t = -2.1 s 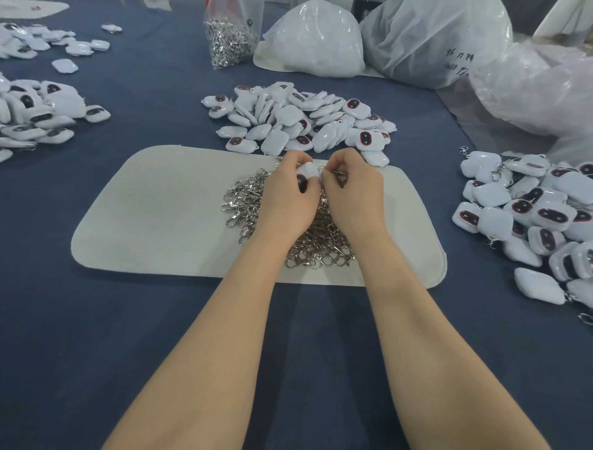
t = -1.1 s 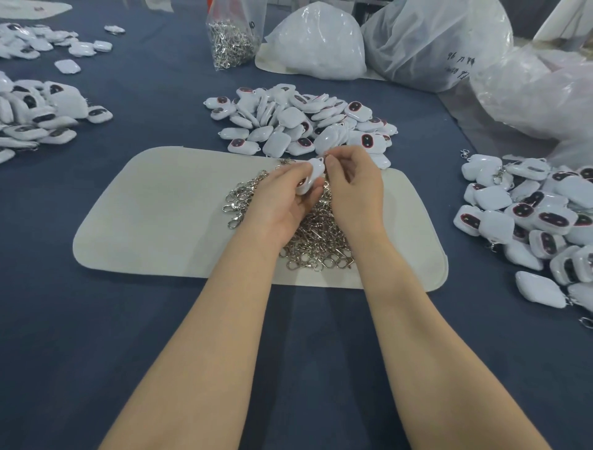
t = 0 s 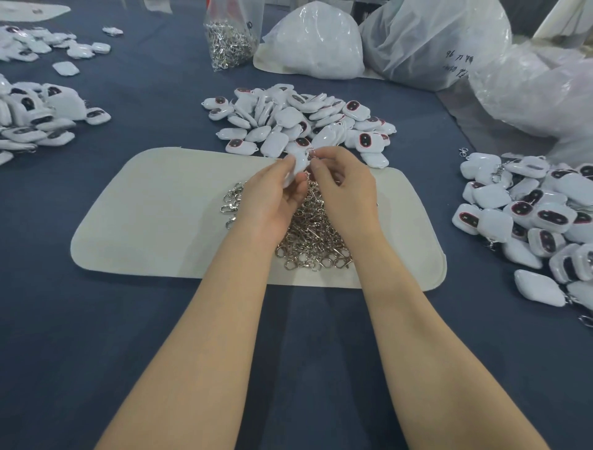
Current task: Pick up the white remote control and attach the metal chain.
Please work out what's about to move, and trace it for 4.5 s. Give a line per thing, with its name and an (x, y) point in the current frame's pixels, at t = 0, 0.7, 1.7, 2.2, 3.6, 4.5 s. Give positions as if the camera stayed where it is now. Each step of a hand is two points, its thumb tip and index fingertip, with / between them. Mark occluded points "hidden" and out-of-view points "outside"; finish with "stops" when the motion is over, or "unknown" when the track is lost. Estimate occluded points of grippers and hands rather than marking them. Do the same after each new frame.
metal keychain clasp: (311, 155) (322, 161) (316, 152) (317, 167) (312, 164) (317, 168)
left hand: (293, 159)/(296, 161) (303, 161)/(302, 156) (303, 161)/(309, 166) (299, 153)/(303, 136) (284, 158)/(283, 149) (295, 152)/(289, 142)
right hand: (313, 159)/(309, 153) (328, 155)/(323, 155) (322, 155)/(318, 150) (328, 162)/(320, 170) (312, 167)/(312, 157) (324, 162)/(318, 167)

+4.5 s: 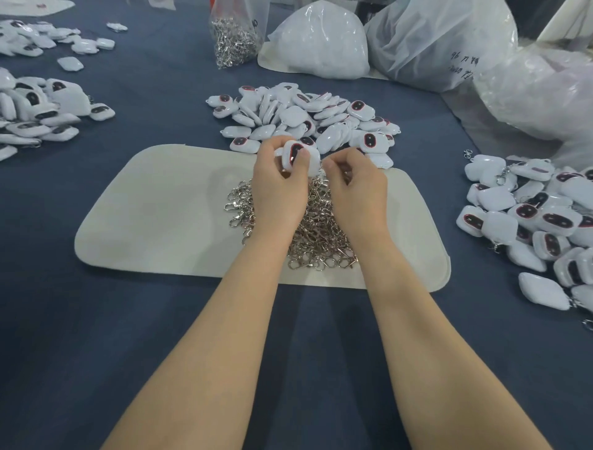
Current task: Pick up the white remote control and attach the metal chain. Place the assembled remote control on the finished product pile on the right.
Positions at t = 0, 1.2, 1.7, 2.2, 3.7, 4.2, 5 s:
white remote control with dark red button panel: (300, 158) (484, 212) stops
white remote control with dark red button panel: (381, 161) (381, 161) (378, 161) (374, 159) (354, 157) (360, 162) (297, 159)
left hand: (301, 151)/(295, 141) (279, 158)/(290, 147) (282, 158)/(294, 149) (282, 160)/(296, 150) (292, 162)/(305, 154) (296, 162)/(308, 154) (303, 154)/(291, 155)
right hand: (329, 162)/(323, 166) (364, 171)/(365, 162) (365, 173)/(366, 175) (362, 171)/(365, 164) (343, 170)/(347, 163) (354, 158)/(359, 151) (318, 191)/(324, 185)

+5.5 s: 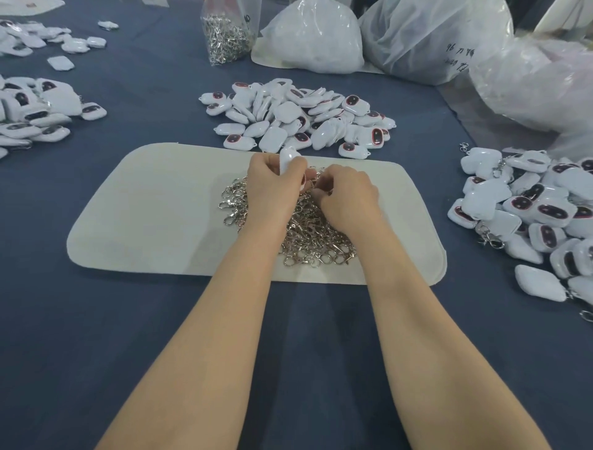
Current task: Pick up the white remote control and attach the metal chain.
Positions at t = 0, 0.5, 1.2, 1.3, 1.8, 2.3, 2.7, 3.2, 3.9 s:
white remote control with dark red button panel: (289, 161) (281, 168) (299, 175) (294, 172) (284, 168) (296, 173) (292, 171) (290, 170) (286, 168)
metal keychain clasp: hidden hidden hidden hidden (320, 171) (320, 160) (314, 161) stops
left hand: (303, 163)/(289, 159) (303, 158)/(304, 154) (316, 165)/(313, 161) (308, 162)/(310, 163) (301, 159)/(305, 158) (317, 164)/(320, 166) (308, 160)/(310, 163) (302, 156)/(306, 160) (302, 157)/(307, 159)
right hand: (316, 186)/(319, 182) (313, 179)/(311, 176) (334, 157)/(328, 151) (339, 155)/(331, 151) (321, 174)/(318, 175) (326, 160)/(321, 154) (320, 162)/(313, 157) (315, 161)/(311, 165) (312, 163)/(314, 158)

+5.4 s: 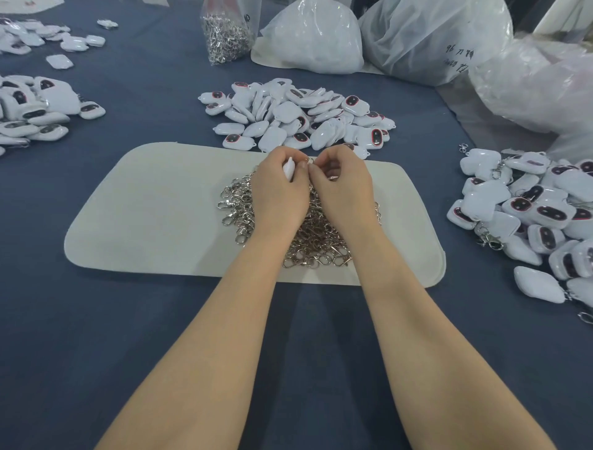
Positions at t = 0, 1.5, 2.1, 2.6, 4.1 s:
white remote control with dark red button panel: (289, 168) (299, 171) (293, 170) (288, 170) (302, 168)
metal keychain clasp: (311, 161) (327, 164) (310, 169) (314, 168) (324, 161)
left hand: (301, 161)/(308, 159) (323, 169)/(305, 156) (293, 149)/(254, 123) (268, 130)/(277, 153) (308, 159)/(302, 158)
right hand: (310, 165)/(314, 163) (330, 167)/(331, 165) (310, 161)/(315, 158) (313, 159)/(316, 158) (329, 164)/(328, 162)

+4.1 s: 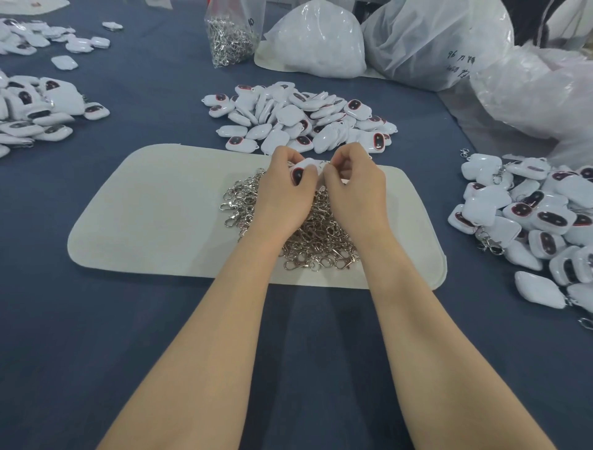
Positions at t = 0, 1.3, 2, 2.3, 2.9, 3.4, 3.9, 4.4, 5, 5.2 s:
white remote control with dark red button panel: (305, 172) (301, 173) (288, 158) (289, 158) (284, 159) (306, 174) (308, 174) (300, 169) stops
metal keychain clasp: (327, 164) (324, 167) (315, 168) (317, 168) (322, 168) (326, 169) (326, 169) (324, 170) (322, 163) (319, 157)
left hand: (312, 163)/(305, 162) (307, 164)/(302, 162) (301, 168)/(305, 168) (299, 166)/(301, 171) (298, 172)/(302, 171) (320, 173)/(306, 149) (322, 171)/(315, 153) (309, 168)/(304, 155) (304, 163)/(307, 157) (305, 161)/(311, 158)
right hand: (332, 168)/(331, 165) (326, 172)/(324, 170) (314, 171)/(318, 168) (313, 175)/(313, 170) (313, 175)/(312, 172) (332, 169)/(332, 166) (332, 171)/(329, 169) (323, 173)/(314, 163) (325, 158)/(322, 155) (320, 164)/(316, 153)

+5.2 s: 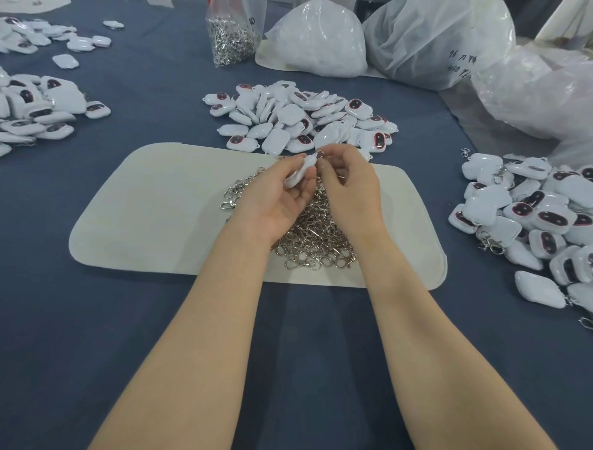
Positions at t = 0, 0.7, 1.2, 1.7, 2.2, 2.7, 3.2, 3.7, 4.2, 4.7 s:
white remote control with dark red button panel: (301, 170) (300, 155) (298, 162) (295, 163) (289, 153) (287, 152) (294, 160) (295, 163) (292, 167) (293, 151)
metal keychain clasp: (320, 156) (322, 161) (318, 160) (313, 153) (314, 161) (312, 160) (312, 153) (312, 150) (307, 150) (316, 163)
left hand: (306, 160)/(312, 157) (310, 154)/(300, 141) (299, 157)/(301, 158) (296, 157)/(303, 160) (288, 149)/(293, 137) (285, 146)/(288, 137) (291, 155)/(293, 157) (293, 156)/(298, 159) (295, 160)/(300, 163) (291, 142)/(292, 130)
right hand: (321, 162)/(317, 152) (328, 163)/(322, 167) (318, 162)/(314, 154) (321, 153)/(314, 151) (319, 153)/(318, 159) (315, 160)/(311, 160) (317, 154)/(315, 151) (317, 153)/(312, 153) (308, 156)/(306, 152) (323, 155)/(320, 162)

